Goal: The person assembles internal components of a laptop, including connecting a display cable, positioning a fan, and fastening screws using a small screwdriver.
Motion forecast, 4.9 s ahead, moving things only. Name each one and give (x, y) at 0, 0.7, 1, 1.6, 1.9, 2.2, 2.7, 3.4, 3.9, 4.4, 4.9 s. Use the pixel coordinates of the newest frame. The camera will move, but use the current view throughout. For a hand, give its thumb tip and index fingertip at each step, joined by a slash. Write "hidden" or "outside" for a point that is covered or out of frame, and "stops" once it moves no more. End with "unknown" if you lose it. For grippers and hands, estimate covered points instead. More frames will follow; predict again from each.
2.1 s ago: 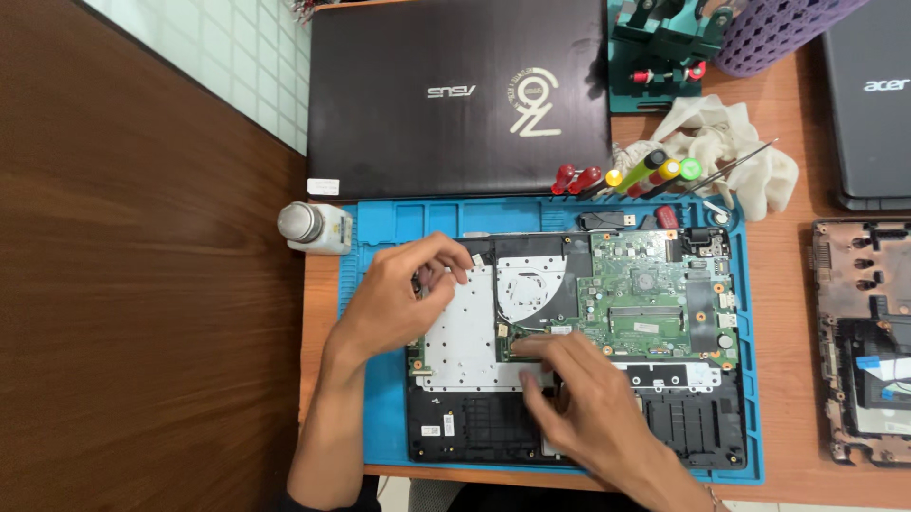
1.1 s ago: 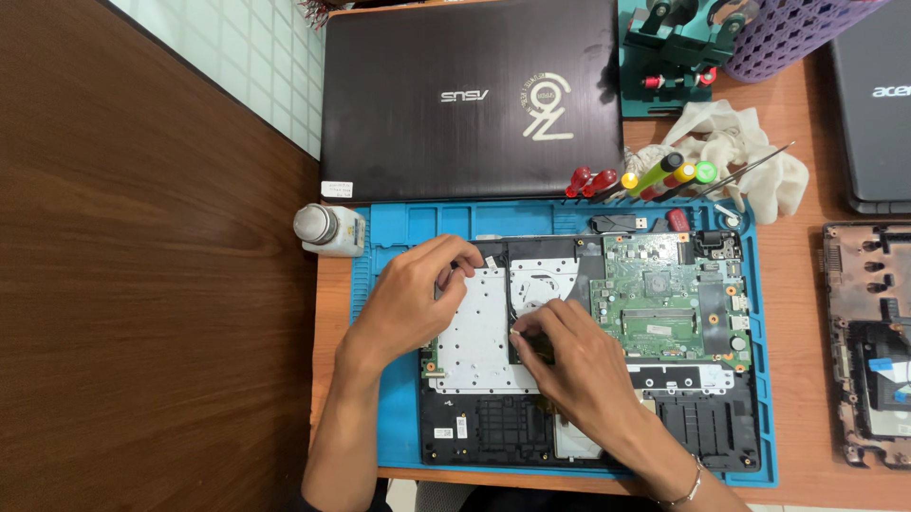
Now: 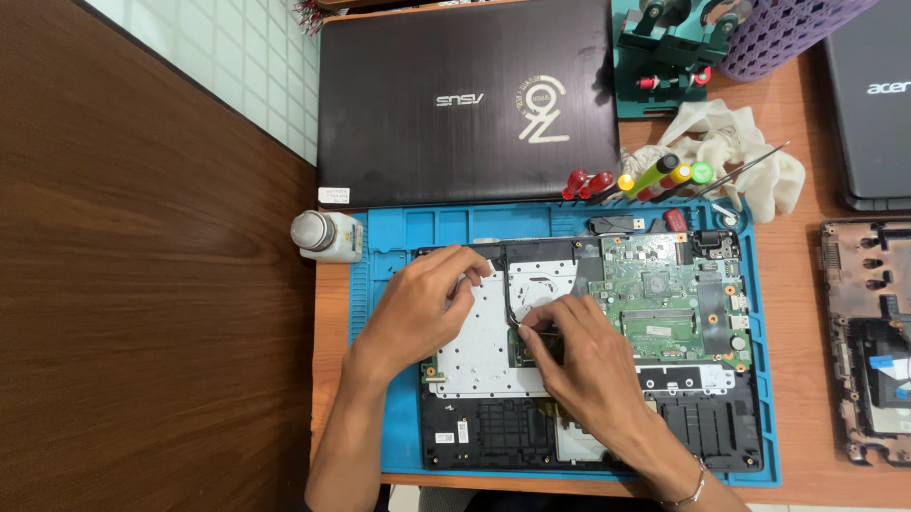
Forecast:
black cable with white connectors: (507, 286) (509, 284) (509, 285) (510, 283) (511, 284) (511, 284) (508, 282) (510, 278) (503, 272) stops
left hand: (466, 278)/(482, 271) (470, 279)/(484, 274) (468, 280)/(484, 273) (473, 280)/(487, 275) (501, 321)/(497, 301) (502, 322)/(500, 299) (504, 324)/(506, 310) (508, 306)/(507, 297) (500, 292)/(491, 285) (499, 283)/(491, 279) (494, 276)/(488, 272)

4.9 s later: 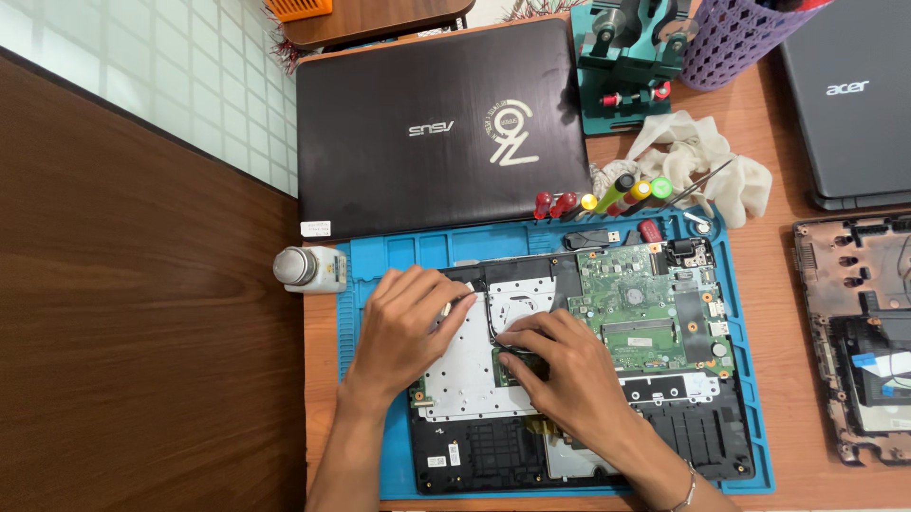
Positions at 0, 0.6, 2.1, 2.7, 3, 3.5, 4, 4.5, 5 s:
black cable with white connectors: (474, 290) (459, 300) (476, 324) (479, 325) (476, 328) (476, 330) (454, 297) (447, 296) (444, 291)
left hand: (470, 300)/(462, 297) (442, 316)/(435, 312) (394, 271)/(385, 276) (402, 277)/(395, 280) stops
right hand: (505, 361)/(504, 341) (505, 359)/(505, 336) (470, 308)/(471, 297) (467, 300)/(470, 295) (465, 305)/(468, 297) (461, 303)/(466, 296) (459, 306)/(463, 300) (463, 303)/(460, 300) (451, 288)/(462, 280)

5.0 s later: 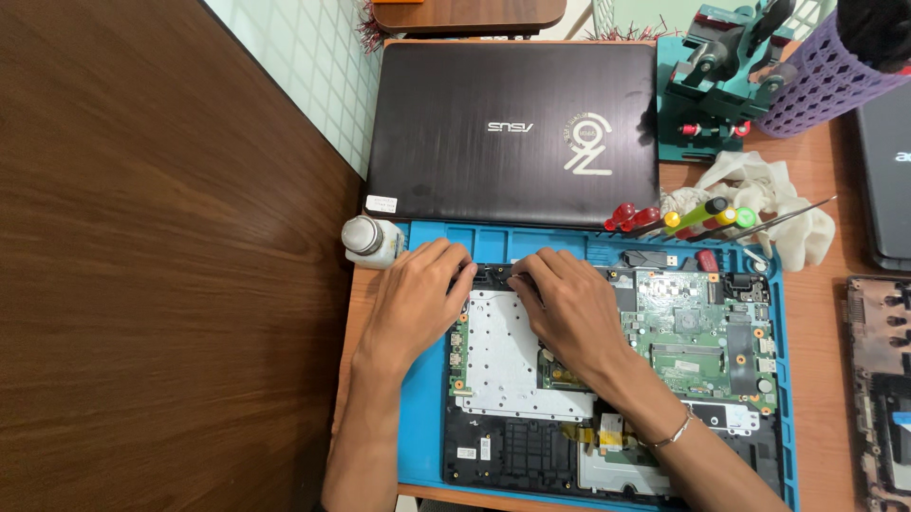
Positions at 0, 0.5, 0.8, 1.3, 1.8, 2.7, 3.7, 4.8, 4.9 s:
black cable with white connectors: (505, 286) (505, 283) (500, 278) (492, 275) (490, 274) (494, 287) (514, 295) (720, 306) (763, 309)
left hand: (473, 267)/(461, 268) (467, 271)/(465, 266) (466, 273)/(464, 267) (466, 273)/(462, 267) (462, 268)/(462, 266) (466, 311)/(465, 294) (465, 306)/(461, 292) (677, 332)/(666, 322) (733, 336)/(714, 326)
right hand: (513, 285)/(525, 279) (514, 286)/(522, 278) (509, 287)/(516, 285) (509, 279)/(507, 273) (500, 282)/(504, 274) (509, 289)/(518, 284) (526, 305)/(521, 296) (752, 325)/(744, 304) (798, 328)/(789, 306)

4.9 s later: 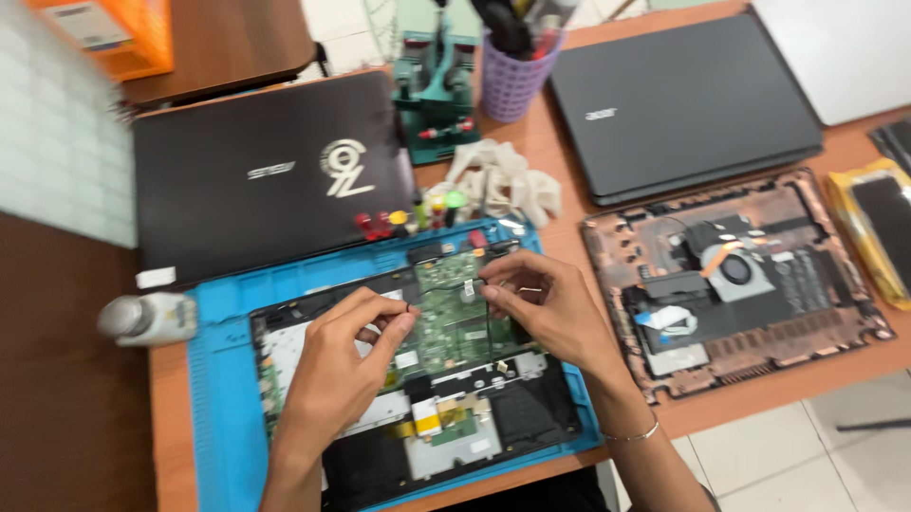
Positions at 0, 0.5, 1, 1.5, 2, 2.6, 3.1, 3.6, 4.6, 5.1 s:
black cable with white connectors: (464, 287) (649, 271) (713, 265) (722, 253) (753, 245) stops
left hand: (410, 317)/(408, 312) (620, 291)/(610, 288) (690, 273)/(679, 258) (689, 267)/(678, 255) (720, 266)/(712, 251) (628, 275)/(627, 271) (501, 312)/(502, 305) (471, 333)/(468, 323) (457, 360)/(451, 335) (447, 353)/(445, 343)
right hand: (484, 295)/(481, 280) (683, 286)/(679, 259) (750, 278)/(753, 251) (768, 271)/(769, 245) (810, 274)/(817, 247) (757, 273)/(767, 243) (611, 309)/(606, 274) (590, 303)/(591, 267) (568, 306)/(570, 277) (564, 311)/(561, 289)

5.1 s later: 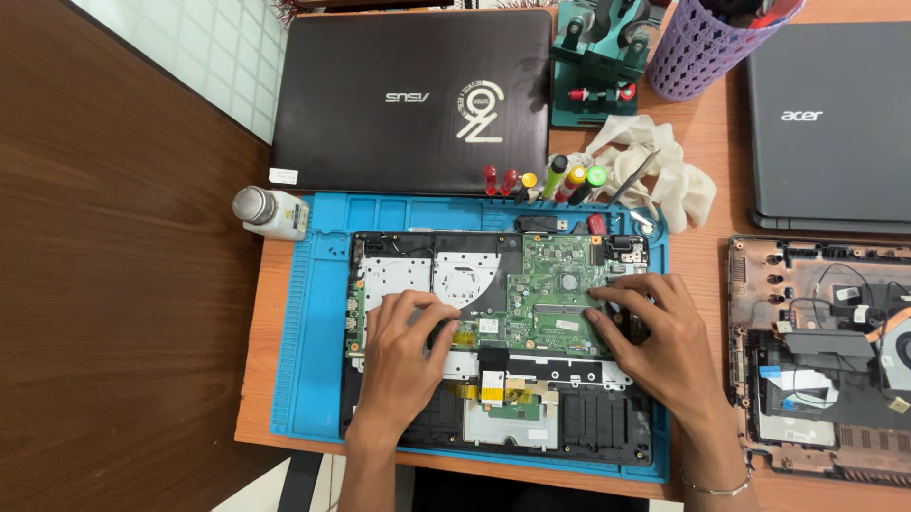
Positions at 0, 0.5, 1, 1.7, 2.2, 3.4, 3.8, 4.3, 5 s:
black and white antenna wire pair: (434, 286) (434, 286) (434, 286) (433, 312) (425, 311) (419, 306) (412, 304) (411, 294) (402, 276)
left hand: (456, 327)/(455, 316) (450, 325)/(448, 311) (419, 321)/(423, 311) (417, 322)/(425, 312) (415, 324)/(423, 314) (422, 320)/(415, 305) (416, 316)/(412, 299) (406, 299)/(403, 291) (397, 285)/(396, 271)
right hand: (593, 315)/(596, 290) (589, 317)/(593, 288) (466, 341)/(474, 315) (466, 330)/(471, 319) (455, 318)/(465, 314) (439, 328)/(444, 320) (428, 332)/(431, 322) (449, 298)/(453, 273) (423, 271)/(429, 260)

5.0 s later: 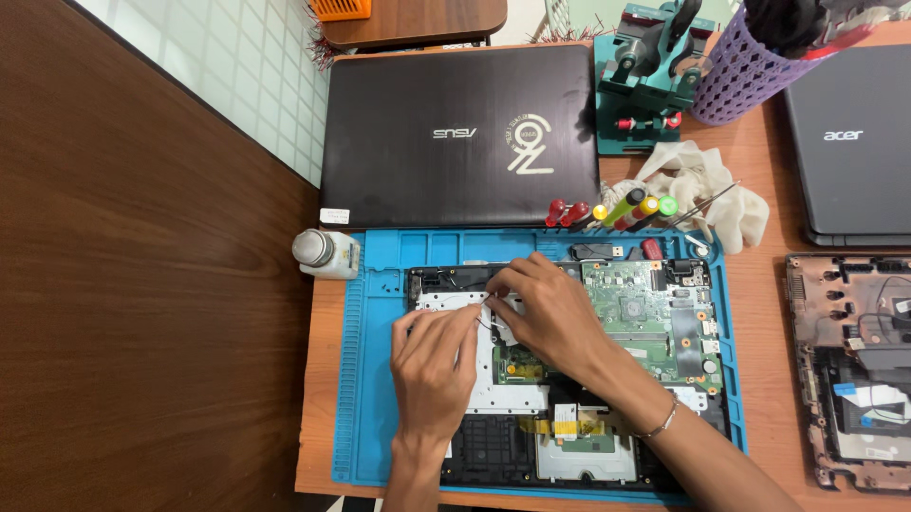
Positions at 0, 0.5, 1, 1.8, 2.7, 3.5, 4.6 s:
black and white antenna wire pair: (485, 313) (515, 259) (511, 255) (523, 266) (501, 260) (503, 303) (515, 305)
left hand: (474, 321)/(475, 307) (419, 280)/(421, 274) (423, 284)/(427, 277) (424, 284)/(428, 277) (426, 286)/(430, 277) (427, 287)/(430, 277) (439, 292)/(433, 275)
right hand: (493, 304)/(498, 293) (494, 286)/(499, 279) (495, 283)/(500, 275) (496, 285)/(497, 278) (500, 279)/(491, 270) (490, 292)/(483, 277) (483, 288)/(481, 276)

